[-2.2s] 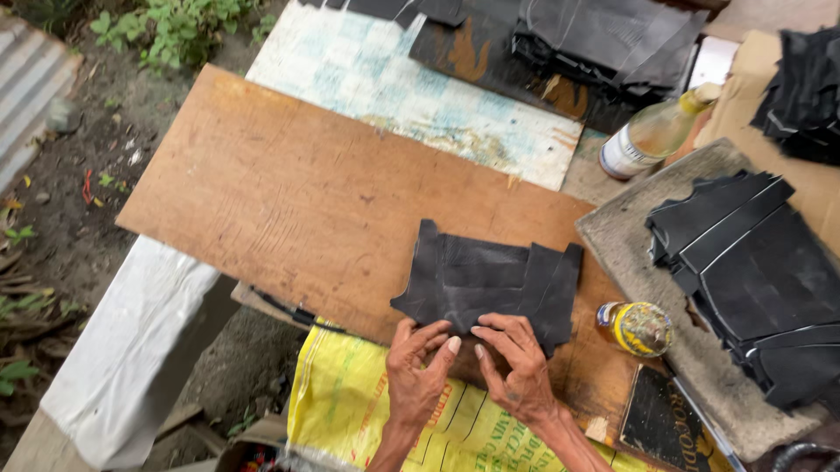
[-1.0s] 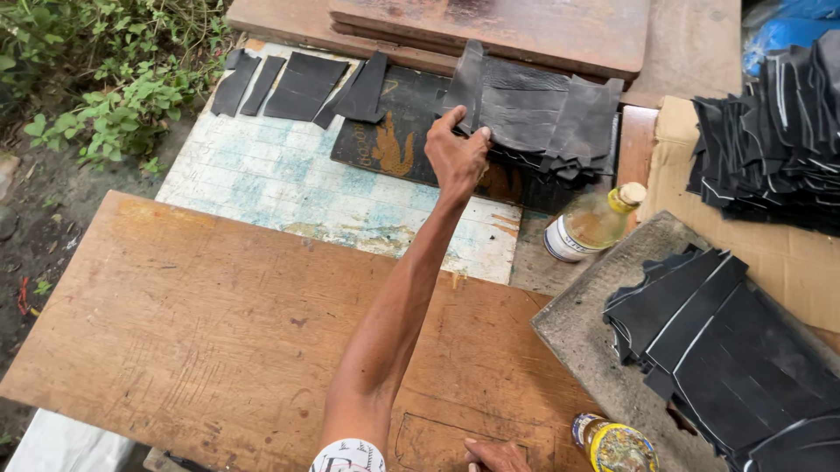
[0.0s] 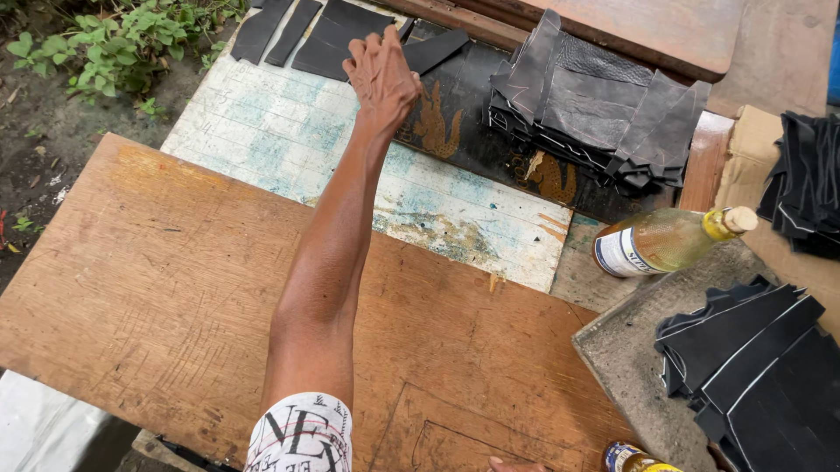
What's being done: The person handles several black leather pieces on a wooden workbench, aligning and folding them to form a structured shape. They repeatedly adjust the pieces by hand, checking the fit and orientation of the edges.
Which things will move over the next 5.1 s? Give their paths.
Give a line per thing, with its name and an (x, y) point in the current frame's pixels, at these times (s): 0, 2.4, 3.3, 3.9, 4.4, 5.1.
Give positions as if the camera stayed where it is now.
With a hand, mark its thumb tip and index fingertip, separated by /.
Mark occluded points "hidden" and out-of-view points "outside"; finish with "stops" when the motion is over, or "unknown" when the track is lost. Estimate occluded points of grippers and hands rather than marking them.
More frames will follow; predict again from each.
tapered black leather piece: (428, 54) (492, 412) outside outside outside outside
narrow black leather strip: (404, 31) (350, 134) outside outside outside outside
left hand: (405, 71)/(386, 35) (342, 142)/(328, 121) outside outside outside outside
right hand: (483, 470)/(487, 438) (487, 447)/(495, 428) outside outside outside outside

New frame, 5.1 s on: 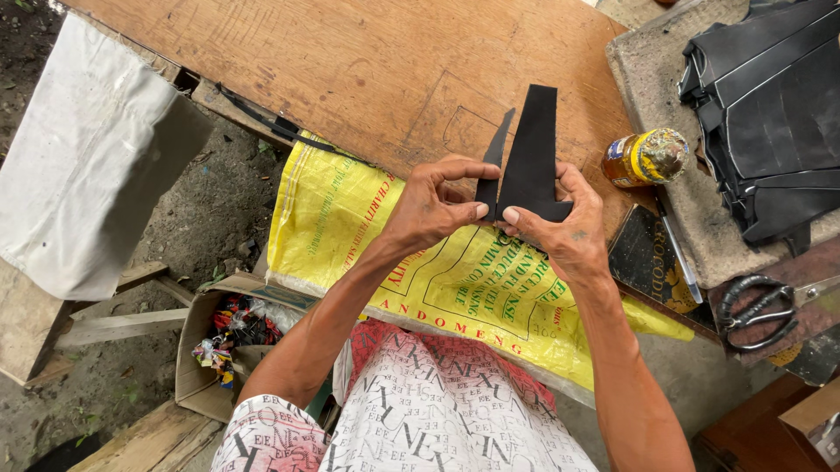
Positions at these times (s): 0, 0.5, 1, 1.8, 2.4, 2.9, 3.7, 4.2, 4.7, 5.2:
tapered black leather piece: (533, 157) (536, 159) (531, 163) (539, 163) (533, 168) (528, 179) (521, 197) (527, 196) (523, 209) (523, 212)
narrow black leather strip: (493, 163) (495, 151) (491, 159) (496, 155) (497, 159) (494, 177) (493, 183) (492, 183) (494, 196) (493, 197)
right hand: (505, 211)/(526, 170) (503, 212)/(525, 166) (504, 205)/(533, 163) (510, 210)/(525, 173) (507, 216)/(521, 179) (504, 226)/(515, 187) (498, 230)/(512, 191) (505, 224)/(520, 190) stops

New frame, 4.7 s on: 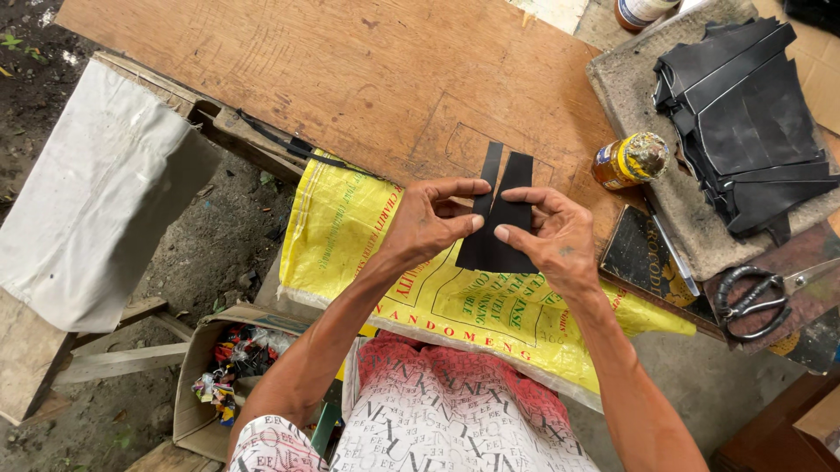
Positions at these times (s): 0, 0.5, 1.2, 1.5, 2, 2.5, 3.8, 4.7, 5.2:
tapered black leather piece: (509, 214) (510, 217) (507, 224) (505, 229) (505, 231) (503, 235) (496, 254) (492, 260) (495, 264)
narrow black leather strip: (482, 203) (481, 205) (478, 214) (478, 217) (477, 217) (476, 224) (473, 242) (470, 252) (471, 253)

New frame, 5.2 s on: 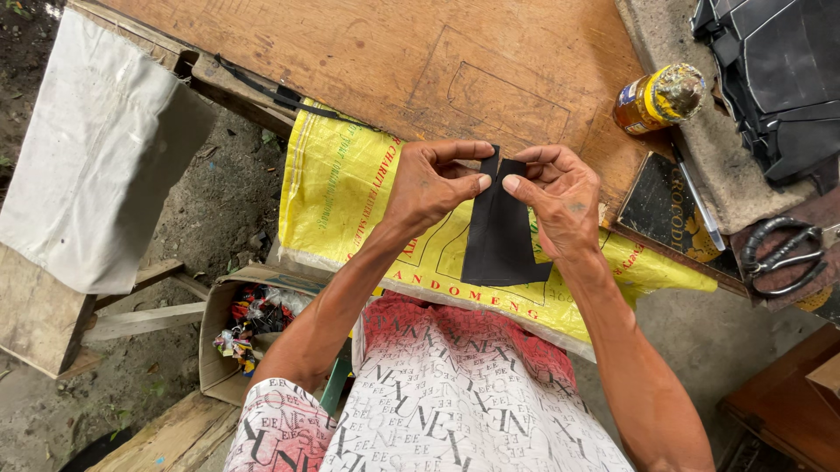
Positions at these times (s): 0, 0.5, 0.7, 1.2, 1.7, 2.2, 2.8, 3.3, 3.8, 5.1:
tapered black leather piece: (507, 227) (501, 223) (504, 226) (504, 231) (505, 229) (505, 229) (504, 226) (504, 231) (513, 216) (511, 188)
narrow black leather strip: (480, 215) (477, 214) (479, 216) (477, 221) (480, 220) (481, 221) (479, 215) (478, 218) (485, 203) (484, 177)
left hand: (486, 181)/(487, 149) (487, 177)/(489, 151) (487, 171)/(488, 151) (488, 175)/(488, 153) (488, 177)/(487, 157) (487, 180)/(486, 164) (487, 176)/(472, 151) (489, 181)/(472, 161) (488, 165)/(472, 145) (486, 183)/(474, 153)

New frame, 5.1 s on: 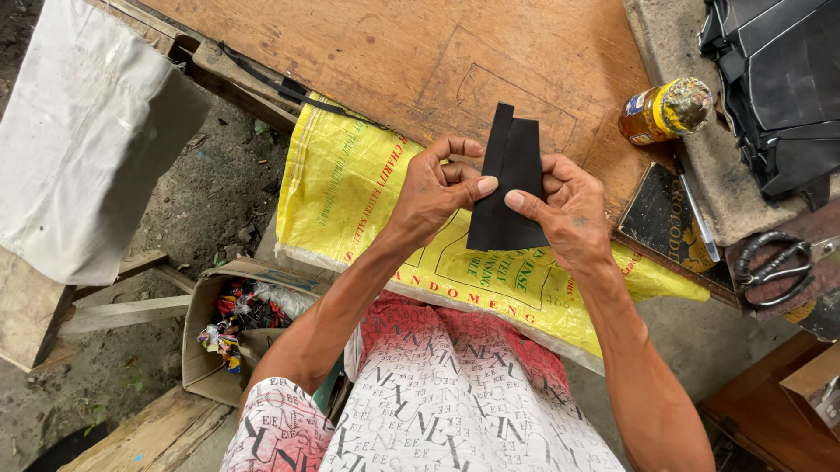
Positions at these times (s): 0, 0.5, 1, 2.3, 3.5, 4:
tapered black leather piece: (516, 187) (516, 185) (527, 185) (518, 149) (533, 31) (529, 2)
narrow black leather strip: (490, 176) (489, 172) (503, 163) (490, 134) (504, 15) outside
left hand: (491, 182)/(479, 151) (496, 176)/(483, 153) (495, 192)/(483, 162) (487, 176)/(466, 159) (488, 98)/(474, 113) (496, 57)/(468, 68)
right hand: (509, 196)/(517, 166) (509, 192)/(518, 165) (509, 200)/(519, 161) (495, 196)/(506, 169) (527, 100)/(526, 53) (518, 67)/(522, 29)

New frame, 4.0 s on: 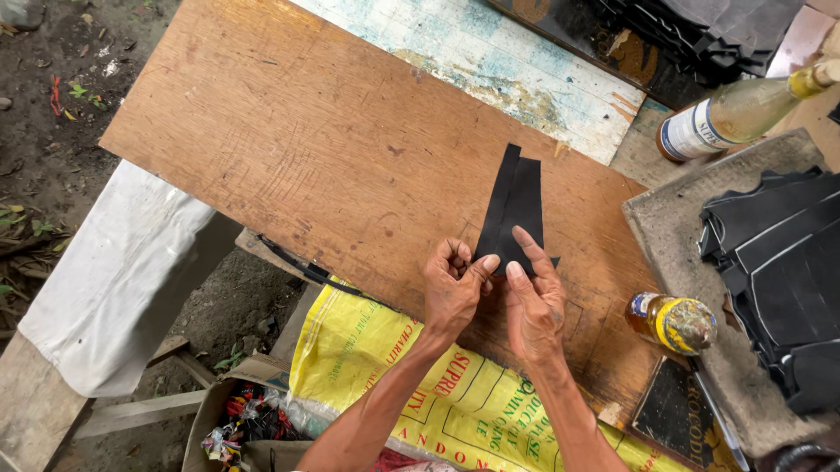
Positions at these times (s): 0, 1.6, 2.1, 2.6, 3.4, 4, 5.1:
tapered black leather piece: (522, 218) (565, 221) (564, 201) (561, 206) (559, 239) (560, 256) (556, 263)
narrow black leather strip: (496, 205) (541, 208) (536, 188) (536, 192) (536, 223) (535, 239) (530, 246)
wide rectangular black leather piece: hidden (464, 6) hidden hidden (443, 237) (471, 254) (468, 262)
left hand: (494, 256)/(469, 262) (456, 59)/(448, 60) unknown
right hand: (512, 268)/(517, 233) (547, 270)/(544, 246) (544, 253)/(549, 219) (543, 258)/(544, 222) (525, 280)/(537, 254) (517, 301)/(537, 271) (511, 307)/(531, 277)

